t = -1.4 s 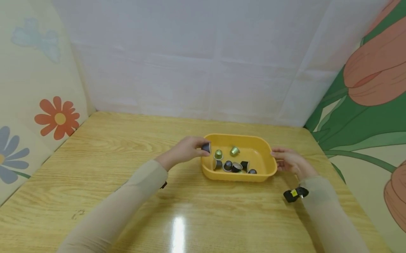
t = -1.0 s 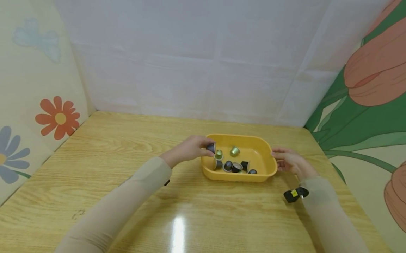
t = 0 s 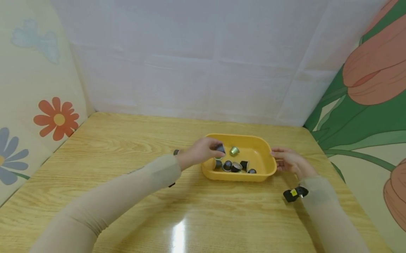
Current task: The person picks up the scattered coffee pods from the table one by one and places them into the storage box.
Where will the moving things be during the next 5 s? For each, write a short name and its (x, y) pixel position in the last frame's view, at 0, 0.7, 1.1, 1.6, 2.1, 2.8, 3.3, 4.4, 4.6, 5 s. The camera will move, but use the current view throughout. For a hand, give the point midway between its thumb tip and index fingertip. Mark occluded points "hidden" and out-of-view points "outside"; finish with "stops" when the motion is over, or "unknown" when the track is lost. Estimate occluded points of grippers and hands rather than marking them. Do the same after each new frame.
blue-purple coffee pod: (221, 149) (228, 153) (232, 152) (238, 154) (241, 153) (245, 150) (246, 150) (249, 150) (249, 157) (249, 157)
left hand: (218, 150) (225, 155) (230, 155) (236, 156) (239, 157) (242, 155) (243, 154) (245, 151) (246, 147) (241, 147)

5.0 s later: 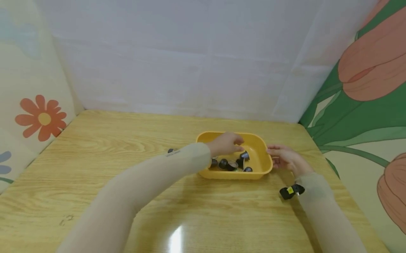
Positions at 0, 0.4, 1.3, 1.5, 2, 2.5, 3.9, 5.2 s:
left hand: (237, 145) (231, 145) (215, 150) (212, 151) (202, 150) (191, 146) (175, 150) (171, 154)

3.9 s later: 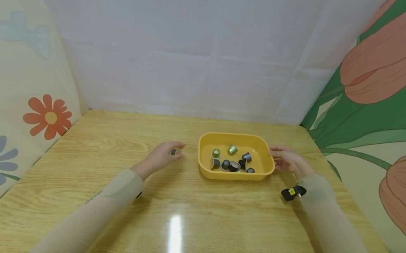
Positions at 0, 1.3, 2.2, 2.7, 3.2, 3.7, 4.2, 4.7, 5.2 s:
black coffee pod: (174, 151) (174, 153) (175, 150) (179, 147) (187, 146) (194, 143) (204, 140) (208, 141) (215, 141)
left hand: (178, 150) (174, 154) (175, 152) (179, 149) (188, 146) (195, 144) (204, 142) (208, 142) (214, 144)

